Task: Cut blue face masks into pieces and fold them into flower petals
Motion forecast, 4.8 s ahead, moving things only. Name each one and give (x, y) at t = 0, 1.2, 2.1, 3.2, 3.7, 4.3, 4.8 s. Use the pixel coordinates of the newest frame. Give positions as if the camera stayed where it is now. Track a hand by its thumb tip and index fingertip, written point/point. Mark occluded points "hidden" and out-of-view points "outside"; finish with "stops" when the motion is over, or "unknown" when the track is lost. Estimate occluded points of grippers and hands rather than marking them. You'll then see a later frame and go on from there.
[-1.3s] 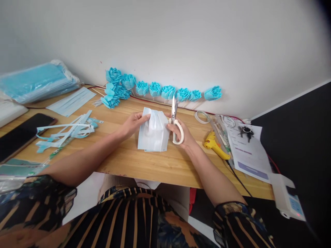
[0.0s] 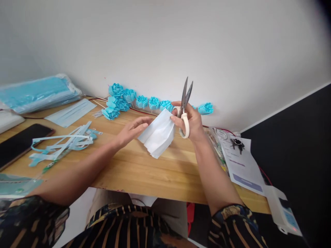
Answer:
light blue face mask: (158, 134) (142, 125) (141, 119) (136, 116) (133, 112) (126, 110) (127, 111)
white-handled scissors: (183, 112) (166, 105) (165, 128) (163, 131) (163, 131) (159, 134) (151, 137)
left hand: (148, 125)/(152, 121) (149, 128)/(147, 123) (147, 124)/(152, 121) (147, 123)/(147, 117) (145, 122)/(144, 116) (138, 115)/(135, 111) (139, 115)/(137, 112)
right hand: (170, 118)/(171, 105) (156, 111)/(158, 96) (155, 134)/(158, 125) (153, 136)/(157, 126) (153, 136)/(155, 127) (159, 138)/(150, 137) (151, 139)/(144, 141)

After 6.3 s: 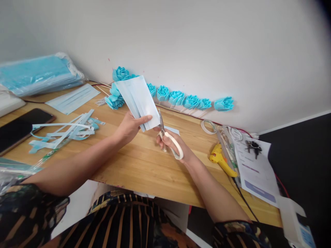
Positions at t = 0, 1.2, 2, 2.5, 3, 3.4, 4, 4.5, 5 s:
light blue face mask: (139, 103) (139, 103) (139, 104) (139, 104) (140, 104) (141, 105) (145, 110) stops
left hand: (154, 117)/(153, 110) (153, 116)/(152, 111) (153, 115)/(151, 110) (153, 116)/(152, 110) (152, 112)/(151, 109) (152, 115)/(152, 110) (154, 117)/(153, 115) stops
right hand: (162, 136)/(153, 130) (162, 136)/(154, 131) (160, 136)/(154, 131) (159, 137)/(155, 132) (158, 136)/(156, 134) (163, 135)/(156, 134) (162, 136)/(160, 140) (163, 134)/(162, 140) (163, 133)/(163, 141)

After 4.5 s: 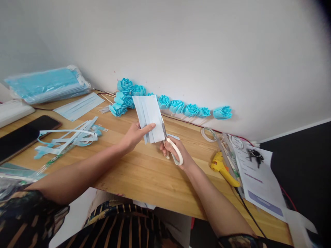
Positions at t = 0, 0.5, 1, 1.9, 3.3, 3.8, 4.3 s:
light blue face mask: (149, 118) (148, 119) (149, 120) (148, 120) (145, 120) (149, 124) (151, 127)
left hand: (156, 124)/(156, 125) (155, 124)/(155, 124) (155, 124)/(155, 124) (155, 125)/(155, 124) (151, 119)/(149, 118) (155, 124)/(152, 123) (156, 125)/(155, 126)

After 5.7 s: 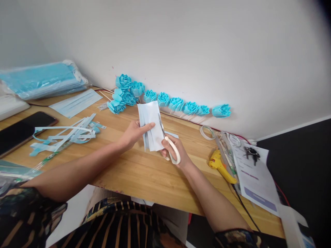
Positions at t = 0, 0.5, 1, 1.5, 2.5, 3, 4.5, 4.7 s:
light blue face mask: (151, 126) (151, 126) (148, 126) (149, 130) (153, 134) (153, 134) (154, 135) (152, 137)

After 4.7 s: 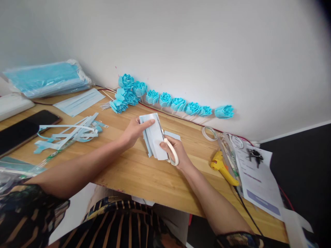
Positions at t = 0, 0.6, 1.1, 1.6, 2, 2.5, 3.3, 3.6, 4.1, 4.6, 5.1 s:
light blue face mask: (154, 136) (154, 140) (155, 142) (155, 142) (154, 142) (153, 142) (151, 131) (151, 129) (154, 126) (155, 126) (153, 119)
white-handled scissors: (164, 138) (164, 138) (165, 138) (166, 137) (165, 137) (166, 137) (172, 132) (172, 132) (177, 128) stops
left hand: (156, 121)/(154, 124) (159, 126)/(156, 128) (161, 127)/(157, 130) (161, 127)/(158, 130) (160, 127)/(158, 130) (160, 127)/(157, 130) (154, 120)/(152, 124) (153, 118)/(150, 122) (155, 122)/(155, 123) (154, 130)/(155, 128) (144, 114)/(149, 113)
right hand: (159, 142)/(160, 145) (161, 141)/(157, 140) (162, 140)/(158, 140) (162, 141)/(163, 146) (161, 140)/(163, 146) (160, 142)/(162, 146) (169, 134)/(166, 138) (170, 133)/(164, 131) (175, 129)/(170, 134) (176, 128)/(168, 129) (176, 129)/(168, 127)

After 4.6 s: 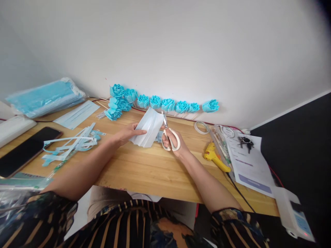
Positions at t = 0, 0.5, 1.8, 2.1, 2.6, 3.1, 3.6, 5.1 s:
light blue face mask: (148, 128) (145, 121) (142, 127) (149, 137) (154, 133) (155, 133) (160, 127) (155, 127)
white-handled scissors: (167, 127) (167, 127) (180, 123) (179, 124) (177, 126) (177, 125) (184, 123) (178, 124)
left hand: (147, 132)/(148, 129) (137, 118)/(142, 116) (146, 124)/(145, 125) (153, 137)/(150, 138) (152, 135)/(150, 135) (150, 127)/(146, 129) (143, 119)/(148, 119) (143, 120)/(142, 125)
right hand: (166, 128)/(160, 129) (166, 128)/(160, 128) (176, 130)/(172, 121) (168, 130)/(173, 120) (167, 131)/(171, 123) (167, 130)/(170, 123) (175, 125)/(178, 119) (168, 129)/(172, 122)

